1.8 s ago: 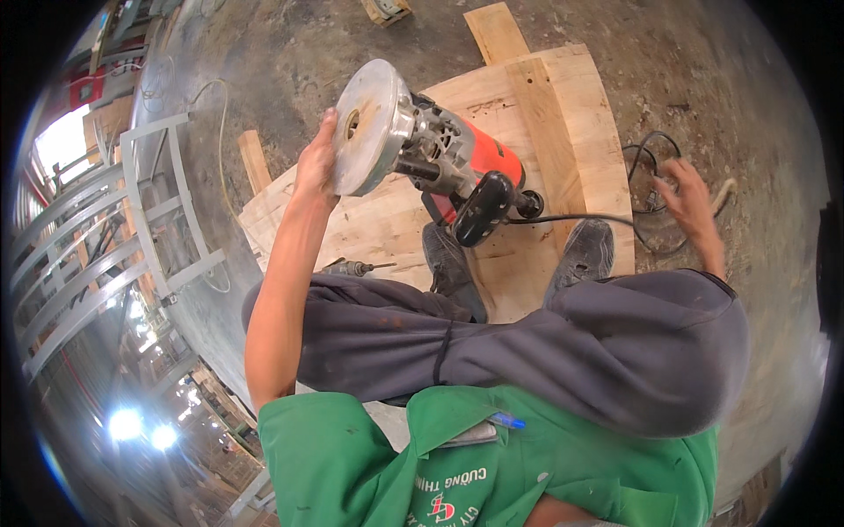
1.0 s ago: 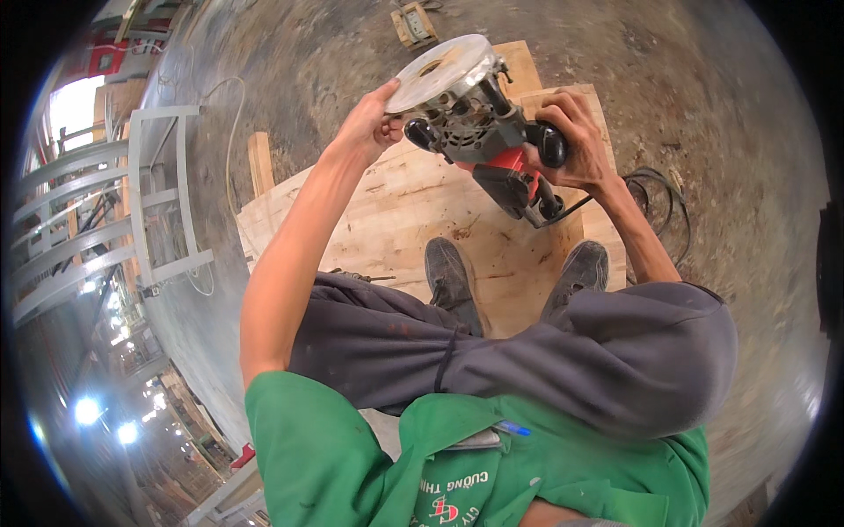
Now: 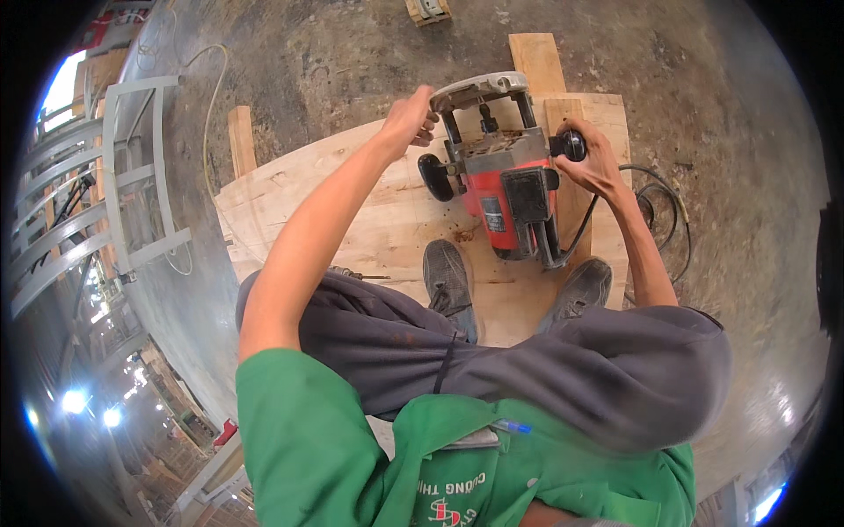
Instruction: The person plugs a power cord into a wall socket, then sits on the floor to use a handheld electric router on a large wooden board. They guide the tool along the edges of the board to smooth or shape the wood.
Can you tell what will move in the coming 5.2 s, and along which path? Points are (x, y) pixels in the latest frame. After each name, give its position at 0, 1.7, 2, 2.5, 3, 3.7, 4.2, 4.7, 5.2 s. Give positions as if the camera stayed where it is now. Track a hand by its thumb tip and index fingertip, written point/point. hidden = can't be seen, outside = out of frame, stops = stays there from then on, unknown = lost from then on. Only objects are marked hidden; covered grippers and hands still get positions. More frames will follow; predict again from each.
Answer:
red and black electric router: (505, 174) (476, 92) (474, 97) (463, 102) (472, 96) (442, 121) (411, 109) (402, 101) (421, 103)
left hand: (434, 90)/(435, 116) (409, 132)/(421, 140) (409, 134)/(419, 147) (400, 138)/(411, 149) (401, 143)/(407, 154) (397, 143)/(410, 145) (390, 140)/(401, 149) (388, 136)/(395, 146) (397, 144)/(404, 142)
right hand: (561, 158)/(566, 136) (491, 29)/(504, 34) (487, 33)/(499, 37) (472, 34)/(484, 38) (485, 34)/(493, 39) (465, 11)/(477, 38) (493, 56)/(468, 69) (508, 94)/(515, 96) (431, 131)/(424, 139)

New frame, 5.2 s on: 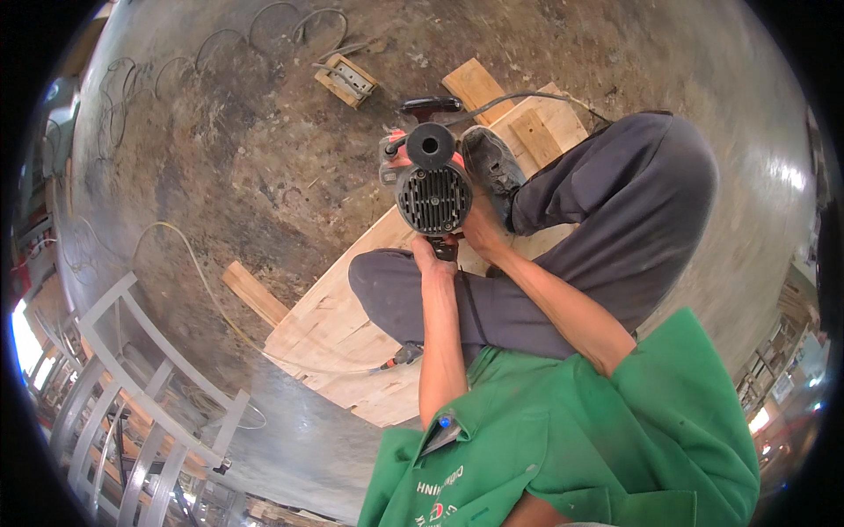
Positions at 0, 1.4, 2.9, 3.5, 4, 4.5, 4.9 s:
red and black electric router: (429, 178) (469, 166) (476, 175) stops
left hand: (430, 220)/(435, 216) (439, 212)/(451, 215) (455, 220)/(462, 223) (449, 220)/(459, 222) (461, 227)/(468, 227) (443, 223)/(447, 222) (421, 200)/(452, 211)
right hand: (458, 199)/(448, 206) (433, 88)/(438, 80) (436, 113)/(440, 106) (428, 111)/(429, 105) stops

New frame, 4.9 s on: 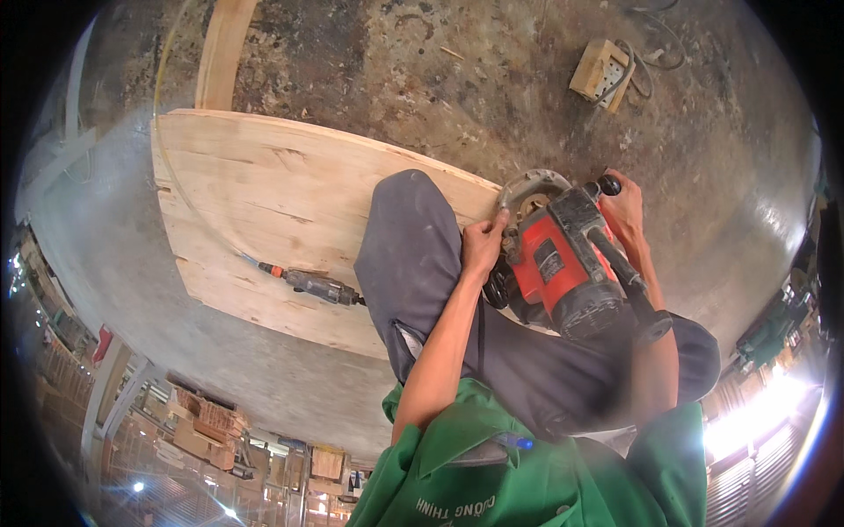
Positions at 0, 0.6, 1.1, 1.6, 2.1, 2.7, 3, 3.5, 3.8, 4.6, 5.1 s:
red and black electric router: (561, 260) (567, 265) (565, 264) (563, 268) (565, 259) (561, 239) (558, 237) (562, 238) (563, 236) (540, 244) (549, 229)
left hand: (506, 209)/(502, 240) (508, 212)/(499, 247) (504, 223)/(500, 245) (495, 255)/(498, 260) (491, 250)/(490, 253) (494, 246)/(494, 245) (487, 242)/(490, 239) (491, 244)/(492, 241) (492, 245)/(495, 243) (485, 246)/(483, 246) (485, 240)/(483, 236)
right hand: (602, 189)/(605, 185) (604, 194)/(607, 191) (604, 193)/(610, 190) (598, 190)/(607, 190) (626, 208)/(634, 187) (534, 284)/(528, 273) (533, 266)/(522, 255) (530, 262)/(521, 255) (551, 250)/(543, 232) (531, 233)/(530, 215) (501, 257)/(509, 237)

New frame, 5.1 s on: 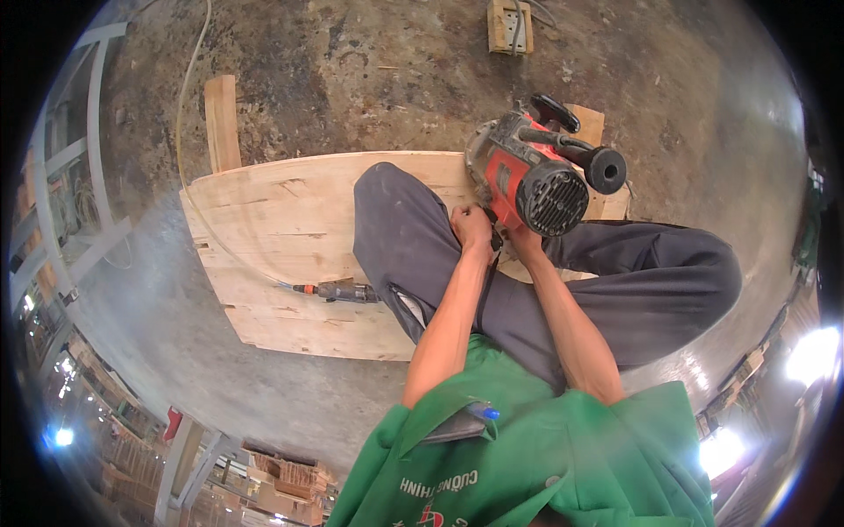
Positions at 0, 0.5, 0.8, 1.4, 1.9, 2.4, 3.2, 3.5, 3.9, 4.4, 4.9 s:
red and black electric router: (530, 174) (535, 169) (533, 173) (566, 194) (559, 203) (560, 204) (544, 180) (551, 177) (536, 174) (541, 168) (499, 165)
left hand: (475, 202)/(475, 202) (477, 203)/(476, 202) (478, 205)/(480, 205) (490, 211)/(491, 212) (492, 217)/(495, 220) (491, 215)/(496, 220) (492, 205)/(494, 204) (481, 186)/(455, 181) (477, 194)/(466, 184) (486, 191)/(469, 178) (479, 186)/(470, 178)
right hand: (497, 215)/(498, 195) (512, 210)/(513, 191) (509, 213)/(516, 196) (637, 193)/(637, 185) (623, 129)/(615, 140) (584, 106)/(583, 92) (632, 201)/(622, 163) (633, 185)/(609, 145) (603, 145)/(598, 119) (614, 142)/(601, 115) (570, 162)/(548, 131)

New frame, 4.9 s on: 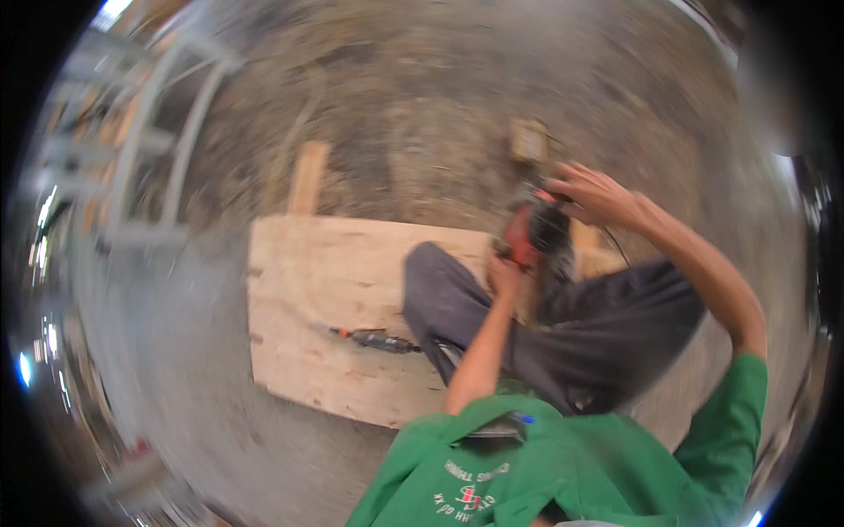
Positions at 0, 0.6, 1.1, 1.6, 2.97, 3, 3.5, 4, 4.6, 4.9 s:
red and black electric router: (535, 229) (560, 236) (555, 234) (561, 231) (565, 229) (564, 227) (560, 235) (566, 228) (558, 231) (559, 229)
right hand: (580, 210)/(566, 190) (584, 210)/(587, 189) (579, 207)/(577, 190) (594, 208)/(585, 194) (591, 197)/(596, 180) (594, 196)/(599, 178) (593, 198)/(596, 191) (596, 196)/(591, 175) (586, 190)/(583, 173) (584, 183)/(585, 167)

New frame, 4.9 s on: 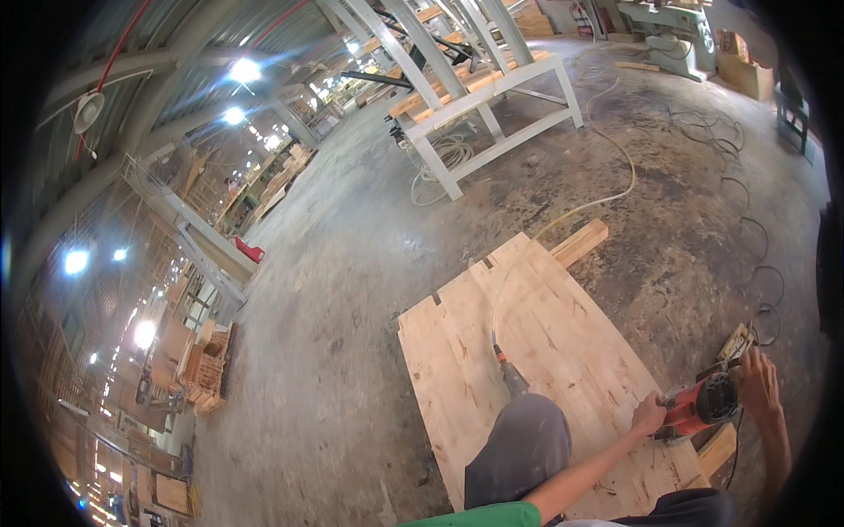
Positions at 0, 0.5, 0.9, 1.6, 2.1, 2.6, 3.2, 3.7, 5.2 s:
left hand: (658, 408)/(656, 401) (652, 406)/(652, 401) (654, 410)/(653, 404) (649, 405)/(653, 403) (646, 404)/(651, 401) (639, 405)/(642, 403) (652, 408)/(652, 403) stops
right hand: (740, 369)/(748, 356) (731, 379)/(736, 361) (736, 375)/(741, 375) (739, 384)/(745, 364) (728, 383)/(745, 367) (722, 379)/(732, 363) (744, 364)/(742, 371) (749, 340)/(745, 349) (750, 352)/(742, 366)

